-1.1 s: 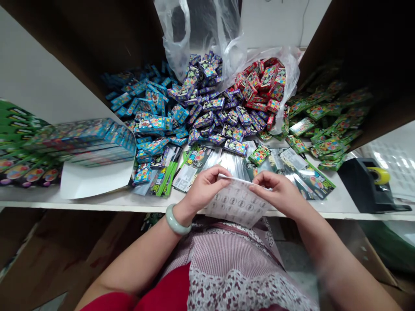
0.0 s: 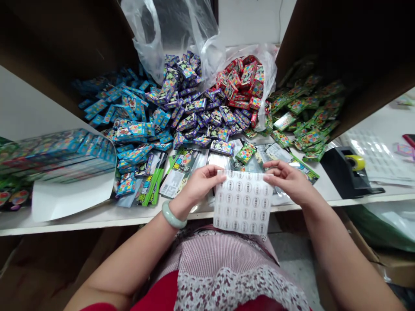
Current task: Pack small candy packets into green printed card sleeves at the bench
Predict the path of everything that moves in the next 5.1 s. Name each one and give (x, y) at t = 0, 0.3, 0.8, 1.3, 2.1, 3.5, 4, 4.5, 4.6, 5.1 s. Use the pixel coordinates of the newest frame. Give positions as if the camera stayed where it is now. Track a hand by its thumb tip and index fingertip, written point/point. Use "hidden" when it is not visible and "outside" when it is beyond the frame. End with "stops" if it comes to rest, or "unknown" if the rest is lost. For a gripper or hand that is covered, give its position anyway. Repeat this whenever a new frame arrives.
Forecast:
white sticker sheet: (243, 202) (256, 187) (267, 180) (275, 173) (218, 210) stops
green candy packet: (246, 153) (246, 153) (247, 150) (268, 177) (246, 197) stops
green and black printed card sleeve: (178, 173) (178, 173) (178, 173) (178, 173) (190, 173) (184, 182) (205, 166) (189, 150) (189, 147) (195, 158)
left hand: (228, 179)/(225, 175) (234, 171)/(230, 172) (232, 170)/(227, 170) (250, 163)/(247, 162) (194, 192)/(182, 173) (171, 176)/(165, 187) (191, 186)/(187, 169) (165, 154)/(172, 150) (163, 154)/(170, 150) (178, 166)/(184, 157)
right hand: (264, 177)/(264, 167) (272, 165)/(273, 157) (256, 150)/(244, 142) (271, 188)/(267, 174) (198, 170)/(196, 161) (205, 154)/(209, 140) (197, 167)/(197, 170) (193, 139)/(191, 126) (190, 142)/(192, 135) (192, 157)/(187, 159)

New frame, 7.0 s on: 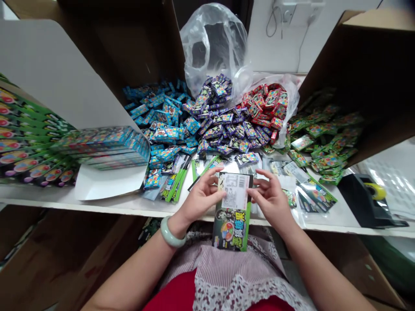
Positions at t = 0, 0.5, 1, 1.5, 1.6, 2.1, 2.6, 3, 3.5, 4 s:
green and black printed card sleeve: (233, 212) (231, 220) (231, 219) (228, 226) (228, 227) (235, 222) (236, 213) (236, 211) (238, 217) (228, 218)
left hand: (227, 192)/(223, 169) (220, 180)/(220, 182) (226, 178)/(223, 178) (220, 197)/(223, 194) (221, 197)/(223, 194) (225, 192)/(230, 190) (223, 179)/(226, 179) (225, 177)/(226, 177) (234, 182)/(231, 184) (230, 181)/(226, 184)
right hand: (249, 189)/(257, 170) (249, 184)/(247, 184) (243, 182)/(246, 182) (245, 198)/(244, 197) (246, 198)/(244, 197) (251, 194)/(250, 195) (297, 171)/(293, 168) (291, 179)/(291, 179) (259, 178)/(260, 181) (229, 177)/(232, 179)

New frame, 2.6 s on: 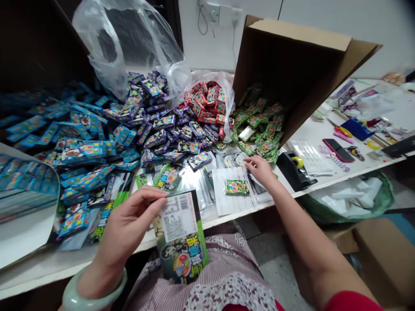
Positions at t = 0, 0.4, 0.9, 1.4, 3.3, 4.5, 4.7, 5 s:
green and black printed card sleeve: (181, 235) (182, 232) (180, 242) (169, 247) (151, 198) (168, 189) (171, 195) (172, 203)
green candy packet: hidden hidden hidden hidden (247, 148) (214, 176) (199, 185) (202, 191)
left hand: (162, 200)/(165, 199) (164, 196)/(166, 196) (173, 200)/(171, 203) (167, 201)/(166, 204) (129, 206)/(116, 196) (165, 209)/(160, 175) (164, 217)/(162, 180) (163, 227)/(164, 187)
right hand: (244, 164)/(241, 162) (242, 172)/(243, 172) (195, 190)/(199, 192) (166, 196)/(170, 198) (251, 141)/(250, 137) (223, 188)/(207, 164) (206, 199)/(188, 179) (209, 202)/(190, 187)

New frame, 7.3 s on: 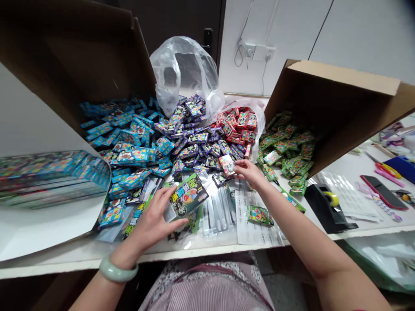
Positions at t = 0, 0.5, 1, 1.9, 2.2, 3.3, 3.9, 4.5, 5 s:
green and black printed card sleeve: (185, 197) (186, 201) (194, 212) (190, 208) (183, 205) (182, 212) (192, 219) (145, 238) (98, 240)
red candy packet: (227, 165) (224, 181) (221, 207) hidden hidden hidden hidden hidden hidden
purple candy packet: (221, 179) (221, 179) (221, 179) (221, 179) (223, 179) (227, 191) (216, 213) hidden hidden
left hand: (184, 215)/(178, 186) (185, 222)/(179, 189) (186, 235)/(188, 196) (185, 233)/(182, 196) (180, 225)/(174, 193) (180, 235)/(175, 198) (186, 246)/(184, 203) (142, 281)/(130, 218) (101, 271)/(77, 229)
right hand: (232, 168)/(233, 166) (224, 190)/(220, 171) (226, 223)/(208, 201) (212, 205)/(205, 191) (224, 180)/(228, 171) (228, 201)/(222, 180) (220, 225)/(205, 200) (172, 187)/(169, 184) (147, 181)/(149, 184)

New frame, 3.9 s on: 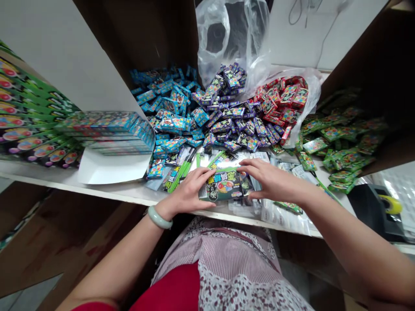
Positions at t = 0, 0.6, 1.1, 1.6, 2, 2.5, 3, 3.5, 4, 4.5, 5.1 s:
green and black printed card sleeve: (222, 185) (185, 189) (149, 182) (192, 179) (202, 182) (203, 187) (205, 190) (206, 181) (227, 195) (231, 209) (229, 209)
blue candy packet: hidden hidden (187, 150) (220, 160) (226, 174) (227, 181) (231, 186) hidden hidden hidden hidden
left hand: (213, 205)/(216, 169) (181, 219)/(174, 170) (152, 205)/(136, 169) (189, 198)/(182, 164) (198, 202)/(193, 167) (196, 205)/(193, 170) (198, 208)/(196, 174) (203, 203)/(197, 169) (218, 192)/(213, 175) (227, 193)/(229, 174) (227, 176)/(224, 176)
right hand: (248, 196)/(236, 170) (206, 153)/(203, 150) (184, 145)/(185, 148) (222, 167)/(228, 146) (227, 179)/(226, 159) (226, 171)/(226, 166) (232, 177)/(230, 174) (227, 175)/(221, 172) (247, 178)/(253, 164) (252, 183)/(248, 183) (238, 180)/(241, 179)

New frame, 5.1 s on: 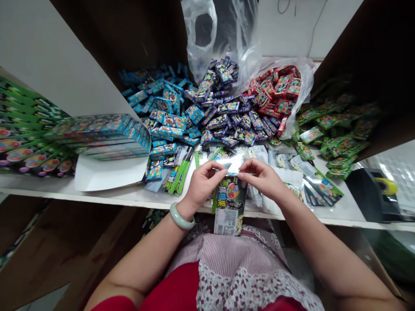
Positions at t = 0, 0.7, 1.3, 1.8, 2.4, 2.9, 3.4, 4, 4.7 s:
green and black printed card sleeve: (230, 204) (225, 206) (228, 201) (229, 201) (230, 203) (228, 205) (170, 162) (102, 128) (86, 118)
green and black printed card sleeve: (214, 158) (214, 158) (214, 158) (214, 158) (214, 158) (214, 158) (214, 158) (215, 176) (212, 169)
left hand: (226, 171)/(223, 172) (220, 182)/(222, 177) (222, 175)/(222, 172) (221, 174)/(222, 172) (224, 174)/(226, 176) (230, 178)/(224, 171) (139, 183)/(146, 164) (132, 147)/(130, 130) (208, 164)/(209, 162)
right hand: (237, 175)/(240, 173) (239, 183)/(235, 182) (294, 163)/(290, 161) (299, 168)/(300, 171) (228, 172)/(232, 173) (227, 173)/(230, 169) unknown

